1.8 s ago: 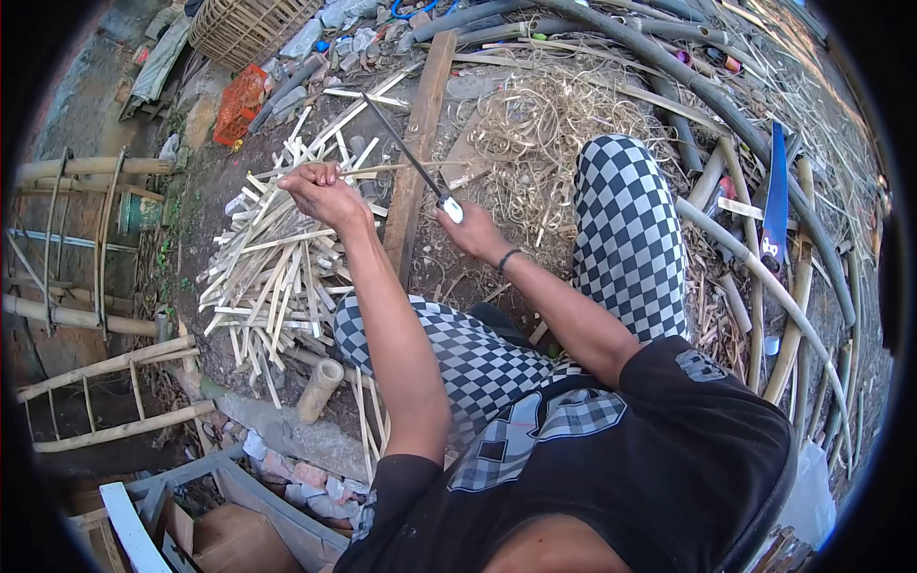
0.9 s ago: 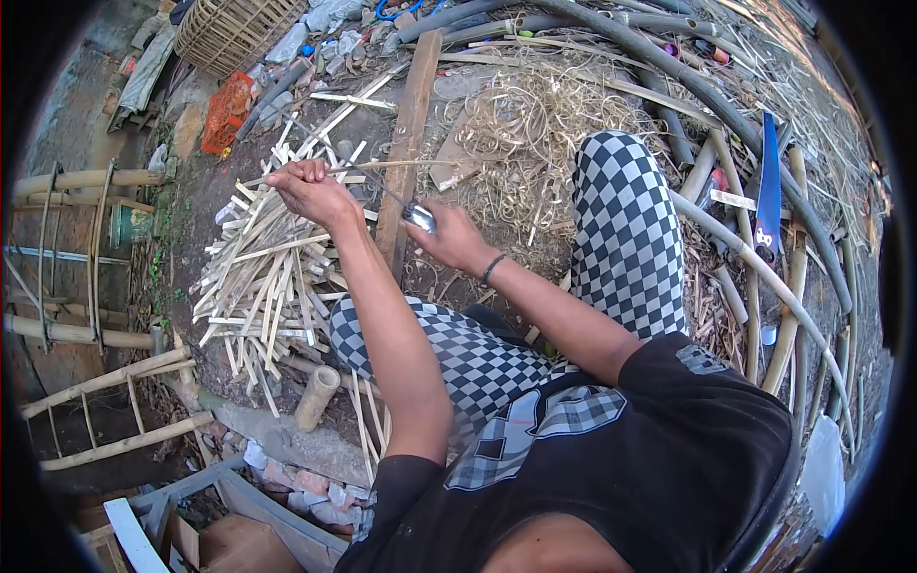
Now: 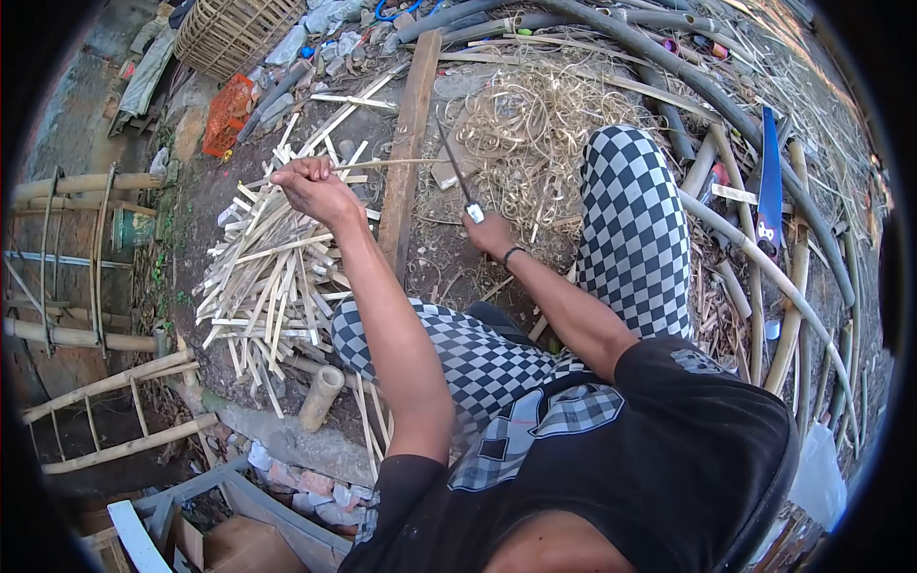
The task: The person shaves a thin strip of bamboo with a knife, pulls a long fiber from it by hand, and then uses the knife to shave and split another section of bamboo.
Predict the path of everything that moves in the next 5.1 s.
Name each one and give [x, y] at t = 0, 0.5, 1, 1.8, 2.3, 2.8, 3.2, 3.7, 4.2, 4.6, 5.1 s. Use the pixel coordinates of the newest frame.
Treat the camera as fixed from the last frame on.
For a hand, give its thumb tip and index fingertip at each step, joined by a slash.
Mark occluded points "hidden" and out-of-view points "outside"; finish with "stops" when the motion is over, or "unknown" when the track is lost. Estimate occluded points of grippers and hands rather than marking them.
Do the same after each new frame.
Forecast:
long dark knife: [457, 172] [361, 157] [373, 155] [431, 163] [442, 165] [409, 180] [395, 174] [404, 166] [436, 170] [442, 168] [420, 167]
left hand: [265, 175]/[301, 173] [267, 167]/[303, 169] [267, 171]/[303, 166] [265, 186]/[301, 181] [258, 192]/[296, 184] [259, 187]/[297, 181] [261, 183]/[298, 176] [256, 194]/[294, 186] [258, 185]/[300, 179] [256, 188]/[297, 178] [263, 177]/[300, 171]
right hand: [462, 213]/[475, 217] [399, 210]/[418, 203] [406, 203]/[423, 205] [444, 206]/[455, 204] [451, 213]/[461, 210] [432, 216]/[442, 210] [420, 208]/[435, 204] [430, 208]/[442, 205] [452, 206]/[461, 203] [456, 214]/[467, 213] [447, 219]/[460, 207]

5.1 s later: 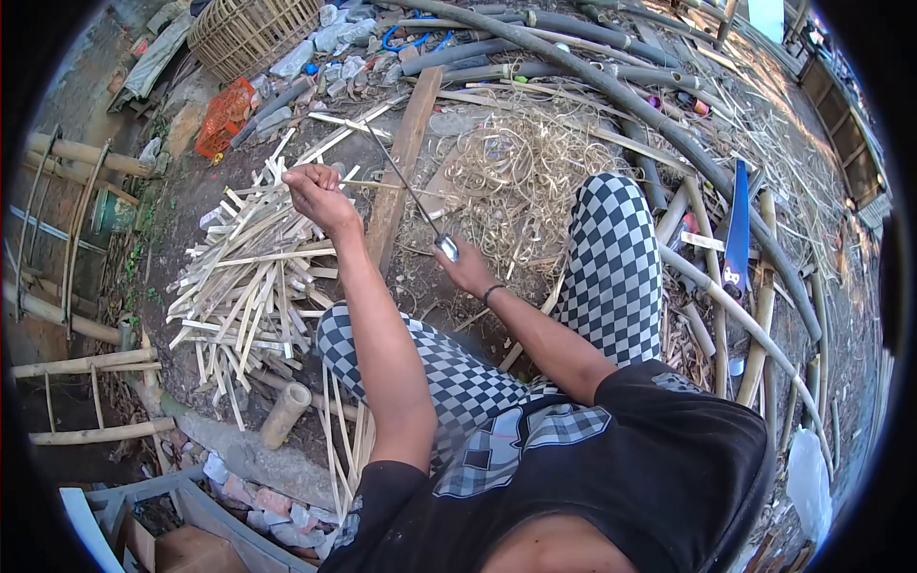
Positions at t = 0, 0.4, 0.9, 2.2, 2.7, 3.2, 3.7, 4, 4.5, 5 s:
long dark knife: [413, 195] [464, 226] [473, 237] stops
thin bamboo strip: [375, 185] [363, 194] [356, 166] [416, 122] [412, 123] [396, 127] [370, 141] [351, 147] [349, 151] [343, 158]
left hand: [277, 174]/[311, 176] [269, 179]/[302, 184] [221, 263]/[238, 242] [244, 196]/[260, 178] [274, 175]/[273, 164] [266, 181]/[248, 174] [238, 203]/[234, 201] [223, 218]/[221, 210] [215, 219]/[216, 217] [211, 235]/[210, 234]
right hand: [435, 247]/[446, 238] [465, 266]/[482, 269] [464, 233]/[487, 206] [575, 73]/[557, 73] [590, 67]/[568, 75] [582, 74]/[558, 76] [558, 76]/[539, 77] [545, 81]/[528, 81] [533, 84]/[522, 86] [531, 85]/[517, 86]

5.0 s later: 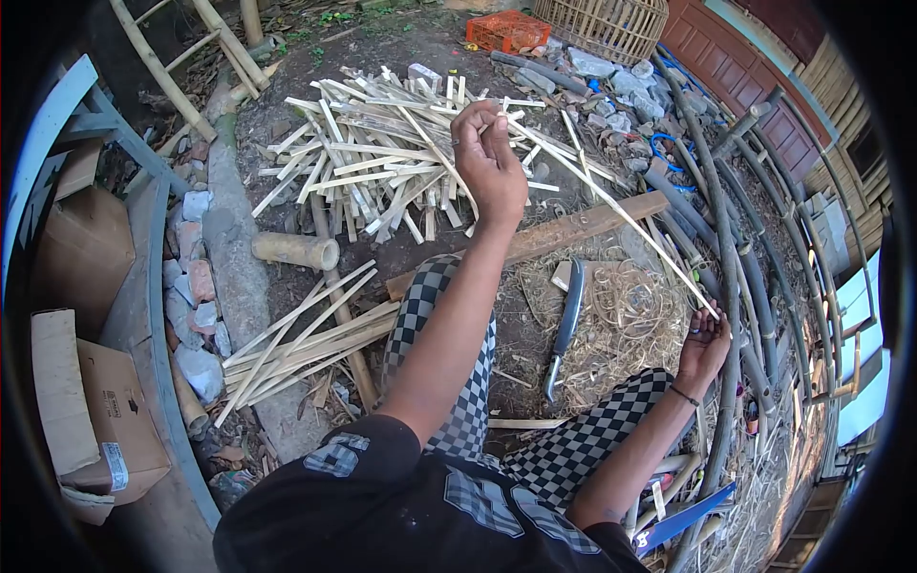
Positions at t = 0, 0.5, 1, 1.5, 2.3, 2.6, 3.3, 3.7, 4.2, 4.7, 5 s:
thin bamboo strip: [619, 209] [634, 183] [478, 244] [305, 343] hidden hidden hidden hidden hidden hidden hidden
wider flat bamboo strip: hidden hidden hidden hidden hidden hidden [413, 130] [350, 83] [524, 130] [608, 191] [620, 178]
left hand: [500, 115]/[498, 112] [542, 132]/[531, 113] [482, 267]/[480, 224] [285, 356]/[275, 325] [395, 166]/[391, 140] [404, 171]/[392, 151] [375, 113]/[375, 104] [295, 58]/[299, 51] [470, 97]/[487, 88] [628, 223]/[665, 202] [549, 169]/[501, 125]
right hand: [724, 314]/[718, 303] [718, 297]/[708, 284] [619, 248]/[593, 242] [581, 261]/[560, 248] [603, 295]/[610, 289] [616, 302]/[624, 297] [612, 305]/[619, 298] [617, 307]/[623, 299] [646, 251]/[635, 249] [712, 281]/[703, 279] [716, 279]/[704, 278]

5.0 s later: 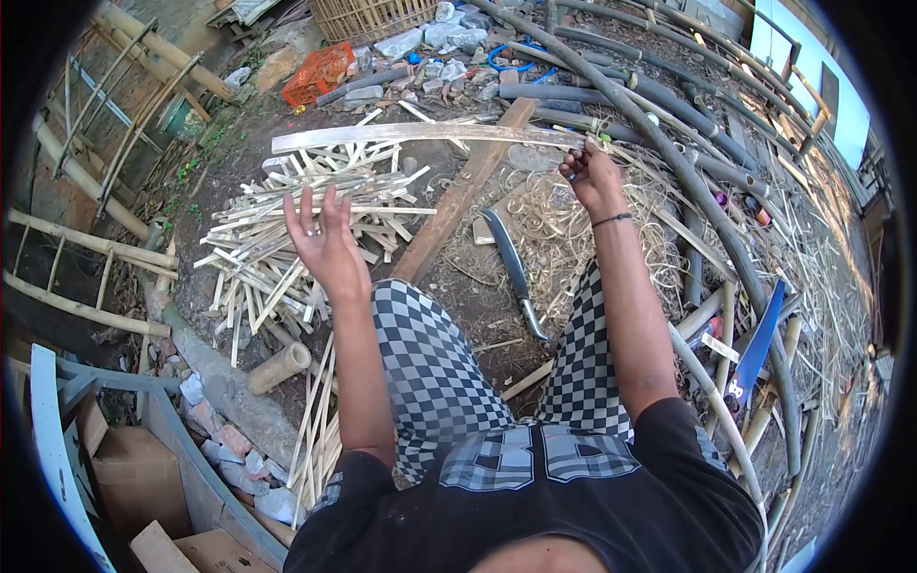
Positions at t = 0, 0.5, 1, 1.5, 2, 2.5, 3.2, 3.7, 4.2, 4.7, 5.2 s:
long dark knife: [514, 272] [514, 272] [514, 272] [514, 272] [514, 272] [514, 272] [514, 272] [516, 271] [515, 279] [509, 194] [471, 164]
wider flat bamboo strip: [437, 130] [419, 124] [449, 179] [437, 175] [476, 163] [475, 147] [443, 166] [426, 176] [411, 179] [451, 183] [463, 179]
left hand: [330, 199]/[293, 192] [293, 118]/[276, 106] [367, 148]/[349, 129] [415, 144]/[406, 124] [445, 136]/[431, 114] [461, 135]/[442, 115] [422, 138]/[408, 122] [399, 144]/[384, 126] [376, 144]/[357, 129] [440, 148]/[430, 128] [459, 151]/[447, 132]
right hand: [589, 134]/[577, 143] [562, 147]/[562, 161] [552, 221]/[550, 233] [590, 189]/[587, 219] [742, 193]/[727, 212] [657, 149]/[628, 211] [712, 152]/[723, 144] [519, 302]/[534, 286] [520, 276]/[509, 298] [507, 238]/[510, 235] [481, 197]/[489, 197]

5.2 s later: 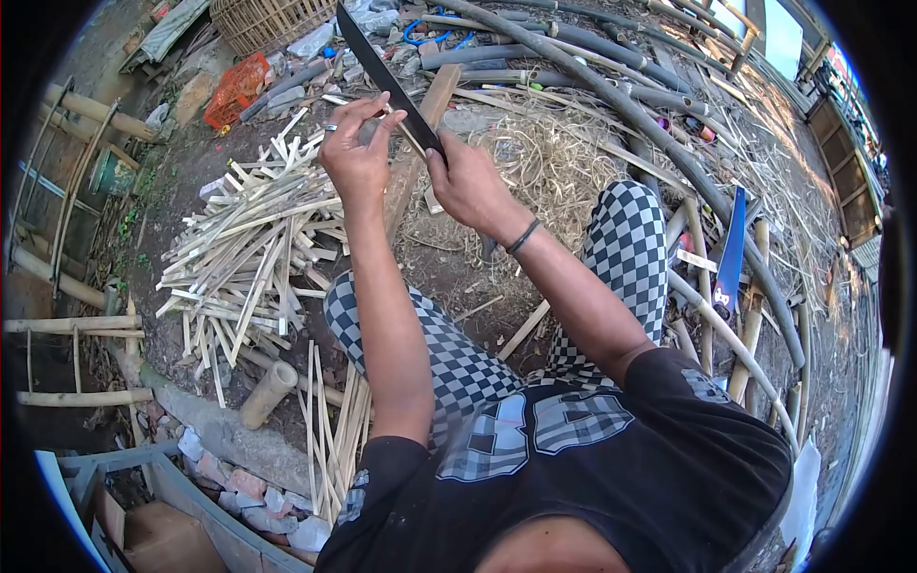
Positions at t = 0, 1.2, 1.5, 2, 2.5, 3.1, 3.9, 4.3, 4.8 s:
long dark knife: [414, 123] [411, 147] [414, 162] [425, 173] [424, 183] [434, 181] [408, 161] [455, 198] [453, 204]
wider flat bamboo strip: [410, 138] [396, 150] [391, 152] [392, 154] [381, 158] [385, 159] [379, 157] [385, 158] [389, 162]
left hand: [401, 111]/[385, 94] [374, 111]/[361, 96] [370, 112]/[356, 99] [366, 113]/[355, 100] [356, 115]/[343, 105] [354, 115]/[344, 105] [354, 115]/[343, 105] [354, 114]/[342, 103] [364, 118]/[352, 107]
right hand: [433, 151]/[440, 150] [424, 160]/[430, 160] [429, 176]/[434, 173] [440, 185]/[445, 183] [440, 205]/[446, 205] [453, 203]/[460, 200] [432, 189]/[436, 187] [473, 221]/[479, 220] [468, 220]/[472, 216]

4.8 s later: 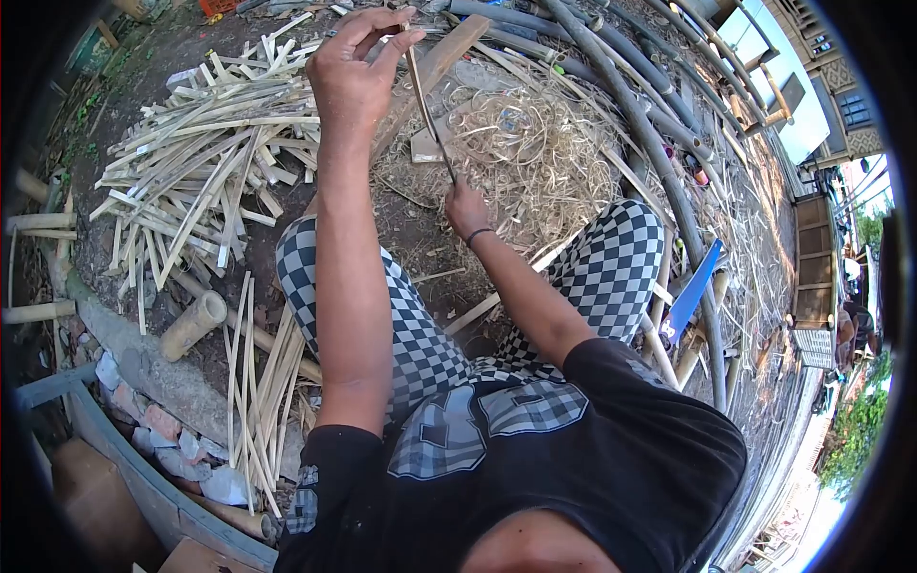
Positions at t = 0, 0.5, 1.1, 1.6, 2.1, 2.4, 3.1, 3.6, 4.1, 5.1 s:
long dark knife: [446, 160] [437, 113] [468, 186] [459, 115] [437, 44] [427, 50] [429, 99] [425, 115] [421, 118] [449, 148]
wider flat bamboo strip: [421, 97] [424, 86] [427, 88] [438, 76] [443, 73] [422, 75] [424, 90] [420, 92] [411, 90] [431, 82]
left hand: [411, 35]/[403, 17] [408, 34]/[397, 15] [394, 34]/[390, 17] [411, 32]/[409, 15] [425, 38]/[416, 25] [408, 33]/[397, 23] [378, 32]/[365, 27] [362, 32]/[349, 27] [348, 31]/[335, 27] [384, 23]/[371, 16]
right hand: [454, 181]/[459, 178] [446, 148]/[452, 149] [464, 202]/[469, 204] [463, 141]/[464, 147] [436, 110]/[447, 108] [433, 108]/[441, 102] [429, 133]/[432, 132] [423, 143]/[424, 144] [416, 148]/[421, 144] [447, 168]/[452, 162]

